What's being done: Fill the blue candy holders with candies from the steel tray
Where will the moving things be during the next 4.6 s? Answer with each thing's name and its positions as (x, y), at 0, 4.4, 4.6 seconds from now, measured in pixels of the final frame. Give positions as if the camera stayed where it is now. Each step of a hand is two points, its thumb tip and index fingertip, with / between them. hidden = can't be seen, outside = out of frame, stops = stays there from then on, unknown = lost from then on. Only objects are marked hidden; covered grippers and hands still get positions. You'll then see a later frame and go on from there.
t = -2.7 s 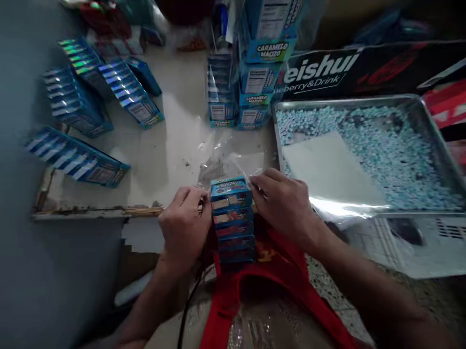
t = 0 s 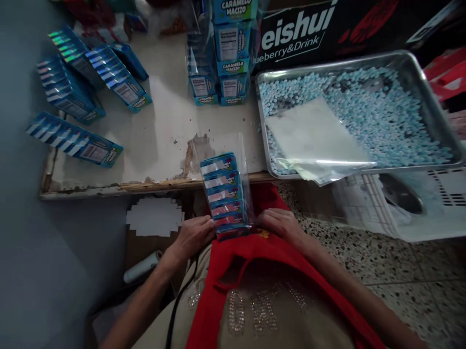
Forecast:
blue holder of candy boxes: (224, 195) (194, 38) (194, 38)
blue holder of candy boxes: (119, 78) (198, 188) (209, 198)
clear plastic sleeve: (221, 174) (191, 34) (191, 34)
right hand: (256, 228)/(257, 228) (355, 137)/(351, 144) (358, 96)/(351, 102)

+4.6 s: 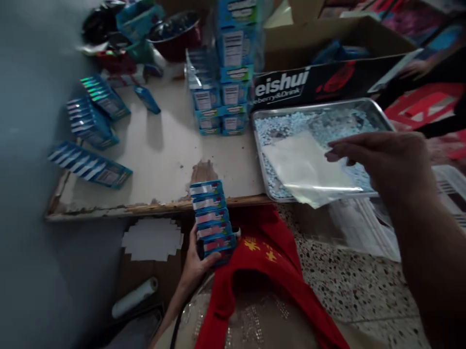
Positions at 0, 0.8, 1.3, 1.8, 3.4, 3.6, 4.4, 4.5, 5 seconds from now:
blue holder of candy boxes: (213, 221) (208, 219) (208, 219) (203, 213) (206, 219) (207, 222) (205, 193) (205, 192) (213, 178)
clear plastic sleeve: (320, 150) (200, 173) (198, 163) (190, 169) (206, 182) (205, 198) (207, 188) (206, 188) (211, 181)
left hand: (220, 251)/(201, 222) (188, 176)/(189, 181) (188, 180)/(190, 184) (176, 195)/(179, 196) (200, 231)/(201, 230) (206, 239)/(208, 237) (199, 238)/(179, 196) (204, 232)/(190, 191) (211, 215)/(197, 201)
right hand: (330, 141)/(326, 144) (206, 175)/(213, 174) (222, 177)/(223, 181) (214, 186)/(211, 191) (231, 228)/(236, 235) (238, 237)/(244, 244) (220, 232)/(221, 193) (217, 229)/(217, 195) (226, 209)/(232, 197)

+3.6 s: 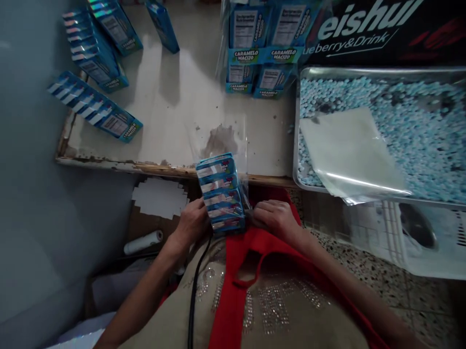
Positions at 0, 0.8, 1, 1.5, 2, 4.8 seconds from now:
blue holder of candy boxes: (221, 193) (222, 160) (222, 159) (233, 144) outside outside
blue holder of candy boxes: (96, 108) (96, 108) (96, 108) (96, 108) (96, 108) (217, 157)
clear plastic sleeve: (220, 167) (226, 155) (224, 155) (231, 147) (231, 148) hidden
left hand: (214, 209)/(216, 207) (208, 207)/(192, 158) (215, 202)/(204, 155) (224, 187)/(211, 168) (226, 189)/(197, 162) (231, 194)/(193, 165)
right hand: (251, 215)/(255, 223) (230, 205)/(241, 164) (228, 201)/(234, 166) (242, 183)/(250, 171) (243, 189)/(255, 163) unknown

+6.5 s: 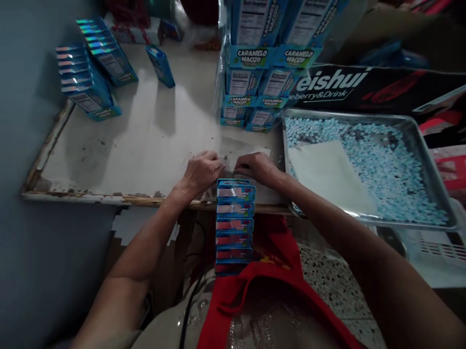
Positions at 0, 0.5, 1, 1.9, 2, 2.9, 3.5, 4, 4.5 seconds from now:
blue holder of candy boxes: (234, 225) (234, 225) (233, 217) (224, 218) (224, 218) (223, 217) (229, 225) (230, 226) (224, 226)
clear plastic sleeve: (239, 160) (236, 160) (235, 153) (224, 163) (223, 162) (218, 162) (236, 179) (231, 177) (223, 176)
left hand: (222, 166)/(218, 171) (210, 171)/(209, 176) (207, 187)/(213, 188) (199, 209)/(196, 213) (200, 210)/(198, 214) (198, 204)/(199, 206) (206, 210)/(207, 217) (202, 219)/(204, 224) (201, 227)/(202, 224)
right hand: (235, 170)/(237, 172) (251, 177)/(250, 181) (258, 184)/(253, 191) (248, 203)/(240, 204) (248, 200)/(241, 202) (243, 196)/(242, 205) (250, 214)/(252, 228) (252, 216)/(250, 224) (273, 200)/(275, 199)

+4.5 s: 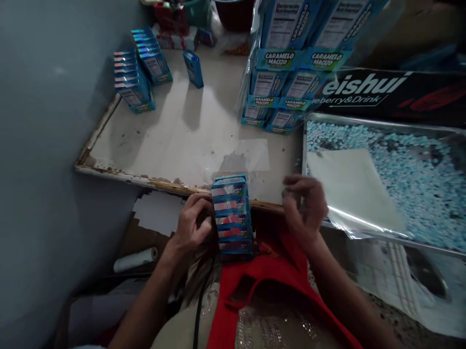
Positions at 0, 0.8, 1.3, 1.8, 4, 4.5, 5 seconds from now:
blue holder of candy boxes: (232, 216) (231, 215) (231, 213) hidden (241, 216) (246, 220) (233, 213)
clear plastic sleeve: (237, 167) (228, 167) (226, 162) (234, 157) (242, 187) (249, 198) (233, 189)
left hand: (211, 211)/(212, 209) (226, 193)/(221, 170) (227, 192)/(222, 172) unknown
right hand: (283, 193)/(285, 191) (244, 157)/(222, 145) (239, 157)/(228, 139) (232, 119)/(245, 133) (256, 230)/(253, 192) (260, 262)/(265, 207) (253, 264)/(261, 212)

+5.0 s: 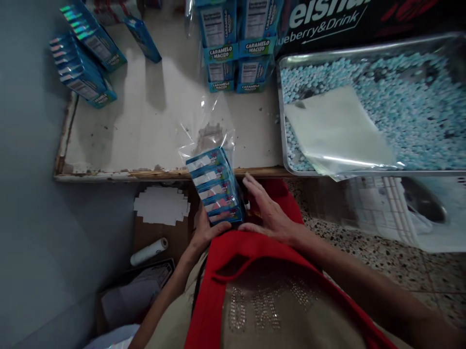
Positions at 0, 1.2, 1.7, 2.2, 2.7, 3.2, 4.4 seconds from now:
blue holder of candy boxes: (216, 188) (210, 154) (203, 155) (199, 147) (190, 146) (198, 151) (206, 154)
clear plastic sleeve: (212, 165) (206, 147) (200, 150) (204, 154) (196, 156) (203, 160) (207, 156)
left hand: (226, 221)/(216, 197) (213, 196)/(171, 162) (217, 192)/(189, 164) (213, 186)/(192, 169) (159, 126)/(155, 116) (156, 132)/(161, 140) (170, 109)/(170, 125)
right hand: (239, 229)/(240, 180) (213, 194)/(221, 172) (216, 190)/(210, 158) (219, 180)/(218, 163) (223, 210)/(219, 159) (185, 107)/(185, 120) (185, 95)/(197, 112)

